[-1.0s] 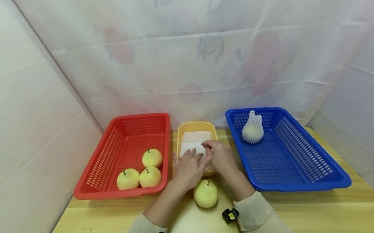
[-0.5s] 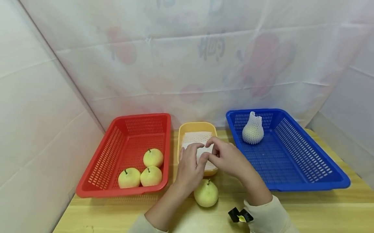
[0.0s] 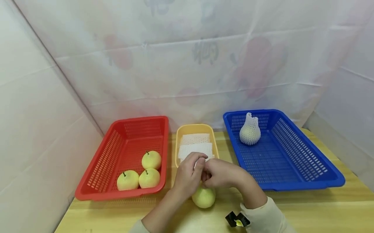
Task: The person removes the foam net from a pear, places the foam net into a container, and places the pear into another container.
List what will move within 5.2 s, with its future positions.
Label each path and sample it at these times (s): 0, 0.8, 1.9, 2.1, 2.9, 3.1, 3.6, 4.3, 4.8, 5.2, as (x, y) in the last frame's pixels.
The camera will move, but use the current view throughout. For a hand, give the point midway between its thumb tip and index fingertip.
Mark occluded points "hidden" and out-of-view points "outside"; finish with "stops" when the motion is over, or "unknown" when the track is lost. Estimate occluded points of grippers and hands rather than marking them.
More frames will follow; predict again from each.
yellow pear: (204, 195) (205, 181) (193, 160) (193, 160) (178, 156) (169, 154) (133, 152) (131, 159) stops
left hand: (208, 159) (211, 167) (196, 151) (195, 150) (182, 150) (175, 150) (141, 148) (136, 158) stops
right hand: (211, 184) (207, 169) (194, 158) (192, 157) (179, 156) (170, 156) (147, 163) (146, 174) (147, 176) (149, 173)

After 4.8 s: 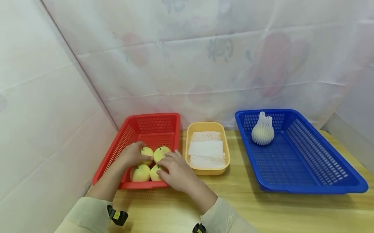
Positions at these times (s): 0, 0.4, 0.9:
left hand: (150, 154) (150, 153) (153, 142)
right hand: (158, 170) (160, 168) (195, 137)

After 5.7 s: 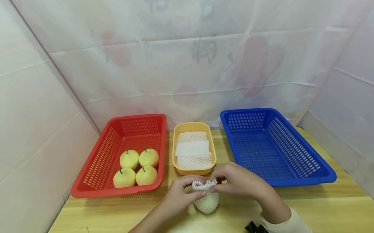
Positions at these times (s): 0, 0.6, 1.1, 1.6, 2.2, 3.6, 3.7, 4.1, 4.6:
white foam net sleeve: (206, 195) (205, 195) (206, 195) (205, 193) (204, 193) (203, 188) (202, 186) (203, 185) (200, 180)
left hand: (210, 190) (208, 189) (208, 189) (205, 187) (207, 189) (208, 187) (207, 186) stops

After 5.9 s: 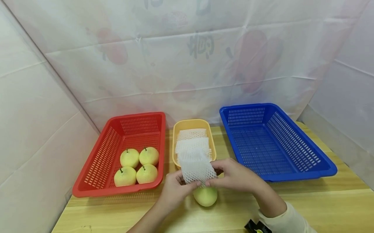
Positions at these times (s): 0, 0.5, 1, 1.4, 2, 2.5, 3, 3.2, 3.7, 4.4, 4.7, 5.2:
white foam net sleeve: (196, 166) (194, 162) (191, 166) (188, 163) (192, 145) (192, 150) stops
left hand: (203, 181) (200, 177) (194, 169) (188, 161) (180, 152) (184, 155) (199, 161) (202, 165) (199, 166) (198, 169) stops
right hand: (207, 182) (204, 172) (200, 175) (200, 166) (211, 137) (207, 141) (204, 146) (204, 147) (204, 156) (202, 168) (201, 157) (202, 165)

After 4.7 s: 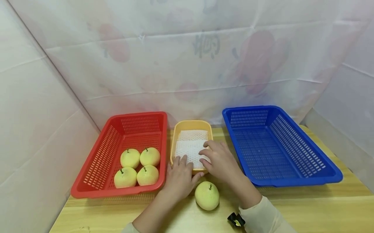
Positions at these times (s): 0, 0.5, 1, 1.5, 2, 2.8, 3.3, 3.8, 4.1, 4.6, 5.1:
yellow pear: (207, 196) (207, 196) (207, 196) (207, 196) (207, 196) (208, 197) (209, 193) (209, 184) (208, 178) (205, 173) (202, 167)
left hand: (200, 172) (199, 172) (199, 171) (200, 170) (199, 170) (202, 172) (206, 170) (213, 170) (217, 175) (213, 168) (205, 159)
right hand: (203, 160) (204, 167) (204, 166) (206, 165) (207, 184) (215, 196) (214, 191) (210, 178) (210, 173) (208, 167) (203, 166)

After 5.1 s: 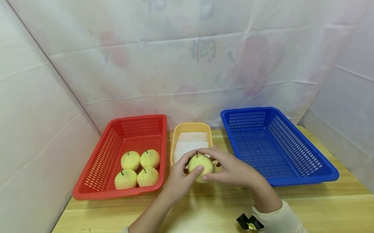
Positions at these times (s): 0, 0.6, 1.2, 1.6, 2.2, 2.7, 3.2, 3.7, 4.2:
yellow pear: (201, 168) (200, 167) (200, 163) (195, 160) (175, 154) (120, 152) (110, 161) (116, 166) (116, 166)
left hand: (204, 160) (202, 158) (203, 158) (196, 154) (181, 151) (124, 147) (114, 157) (118, 165) (120, 164)
right hand: (202, 166) (199, 167) (200, 164) (196, 158) (176, 156) (136, 158) (134, 165) (134, 165) (135, 169)

